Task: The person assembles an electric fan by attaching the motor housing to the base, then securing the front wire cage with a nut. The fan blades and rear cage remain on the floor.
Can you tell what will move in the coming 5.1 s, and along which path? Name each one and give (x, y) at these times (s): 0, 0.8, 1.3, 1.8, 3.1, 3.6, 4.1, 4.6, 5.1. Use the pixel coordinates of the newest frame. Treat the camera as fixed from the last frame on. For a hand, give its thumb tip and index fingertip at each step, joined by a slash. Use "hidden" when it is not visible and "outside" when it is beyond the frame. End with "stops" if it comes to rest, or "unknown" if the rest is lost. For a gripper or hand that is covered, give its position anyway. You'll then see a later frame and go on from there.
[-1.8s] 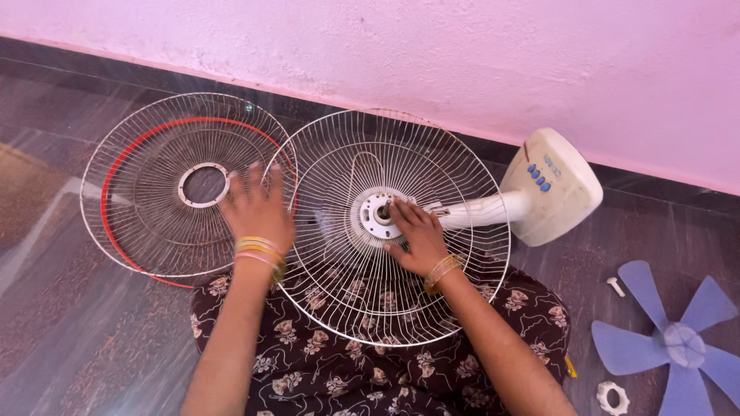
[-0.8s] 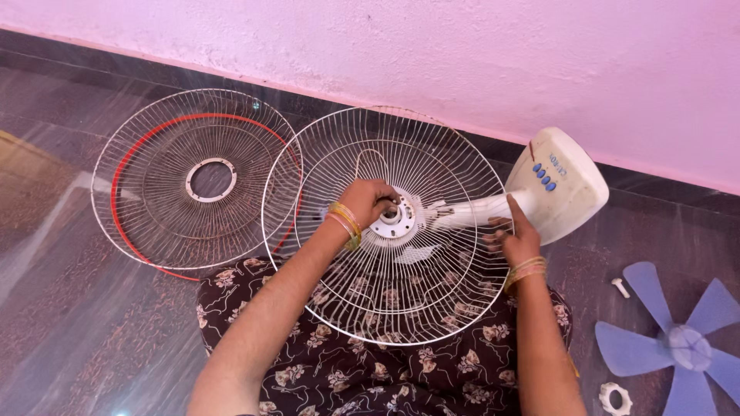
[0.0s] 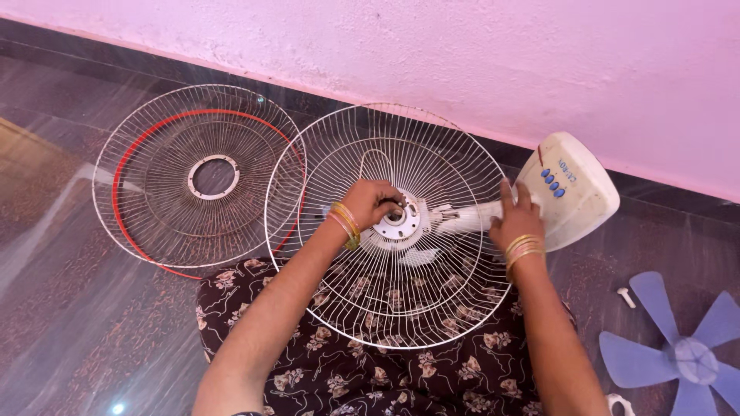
right hand: (496, 218)/(506, 176) (389, 252)/(377, 231) (445, 226)/(446, 203) (476, 233)/(478, 203) (463, 229)/(467, 197) (394, 245)/(418, 194) (387, 244)/(412, 195) (377, 239)/(405, 191) (377, 240)/(401, 199)

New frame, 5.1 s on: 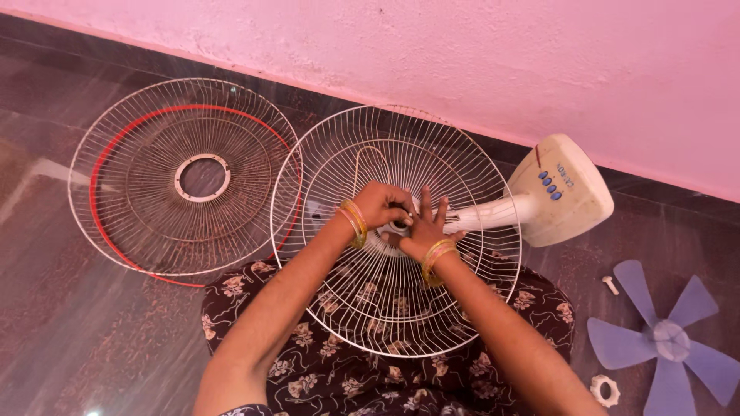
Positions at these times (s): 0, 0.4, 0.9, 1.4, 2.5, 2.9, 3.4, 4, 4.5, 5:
white fan base with neck and motor: (521, 208) (522, 209) (522, 214) (520, 208) (523, 230) (526, 230) (530, 226) (517, 224) (536, 235) (538, 235)
right hand: (380, 239)/(402, 197) (382, 239)/(400, 208) (380, 232)/(405, 202) (382, 228)/(401, 200) (492, 210)/(504, 199) (500, 215)/(512, 203) (464, 193)/(490, 164) (517, 219)/(510, 207) (521, 236)/(516, 219) (528, 228)/(522, 211)

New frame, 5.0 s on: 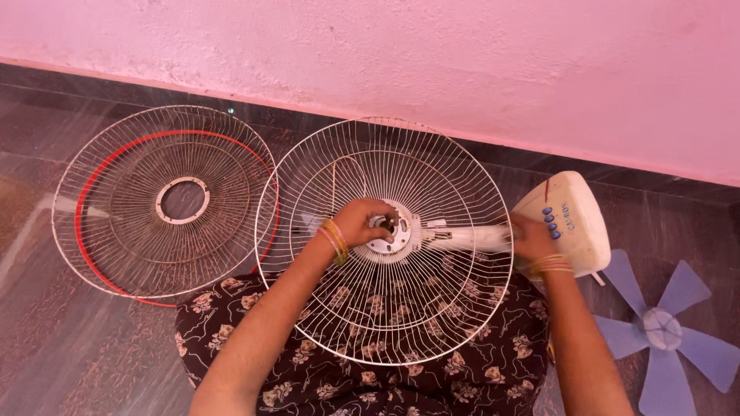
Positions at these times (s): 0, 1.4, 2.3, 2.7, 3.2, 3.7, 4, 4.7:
white plastic ring nut: (595, 382) (595, 382) (595, 382) (595, 382) (595, 382) (601, 383) (599, 381) (490, 238)
left hand: (390, 238)/(395, 222) (374, 259)/(397, 204) (381, 246)/(398, 206) (376, 231)/(399, 208) (381, 232)/(397, 210) (383, 235)/(401, 201) (381, 236)/(398, 202) (368, 232)/(388, 199)
right hand: (509, 230)/(502, 213) (376, 252)/(403, 209) (376, 255)/(403, 207) (381, 254)/(404, 209) (469, 257)/(480, 225) (613, 372)/(639, 366) (585, 372)/(617, 369) (485, 256)/(496, 223)

